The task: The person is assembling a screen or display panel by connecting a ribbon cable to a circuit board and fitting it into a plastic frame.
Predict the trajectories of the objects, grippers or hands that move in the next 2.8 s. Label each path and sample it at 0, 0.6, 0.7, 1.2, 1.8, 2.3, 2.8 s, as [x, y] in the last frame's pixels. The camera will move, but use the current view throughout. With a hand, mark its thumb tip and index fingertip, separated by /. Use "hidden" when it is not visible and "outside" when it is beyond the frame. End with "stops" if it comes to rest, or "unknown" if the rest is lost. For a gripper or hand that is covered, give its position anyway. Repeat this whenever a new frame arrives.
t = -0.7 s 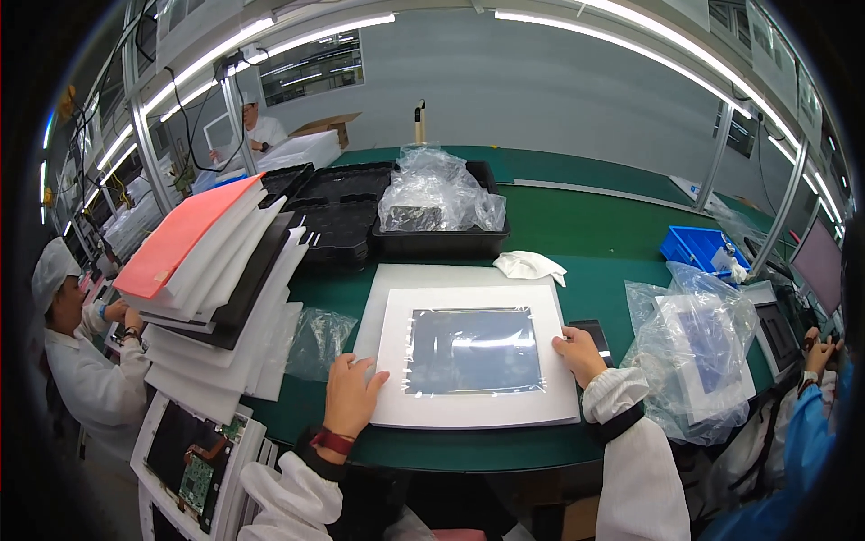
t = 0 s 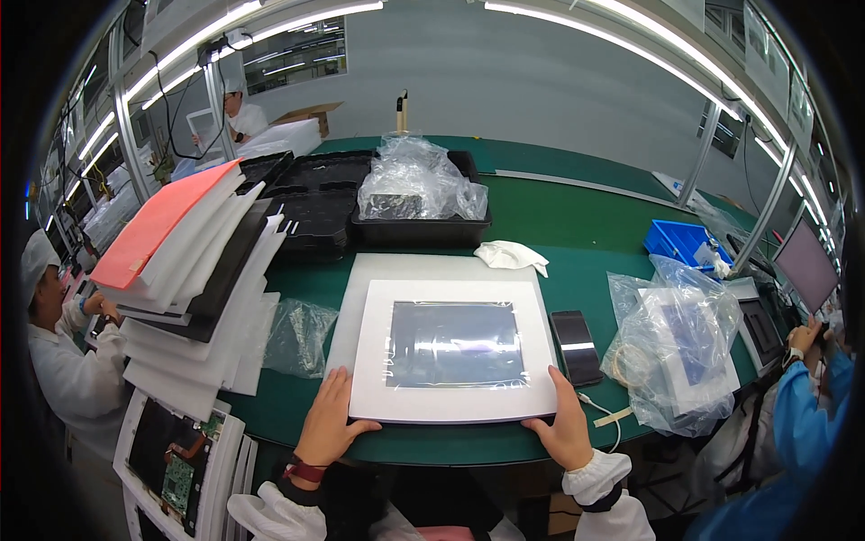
white-framed display panel: [454, 350] [458, 350] [459, 353] [458, 349] [454, 344] [452, 346] [430, 342]
clear protective film: [454, 345] [458, 345] [459, 348] [467, 351] [443, 333] [425, 312] [406, 290]
left hand: [377, 425]/[350, 375] [368, 351]/[352, 324] [370, 330]/[360, 317] [375, 326]/[373, 321] [386, 330]/[375, 322] [383, 328]/[374, 319] [305, 281]/[352, 289]
right hand: [527, 422]/[552, 371] [543, 341]/[540, 326] [526, 311]/[521, 301] [522, 311]/[527, 302] [523, 296]/[519, 294] [536, 266]/[533, 266] [424, 227]/[422, 222]

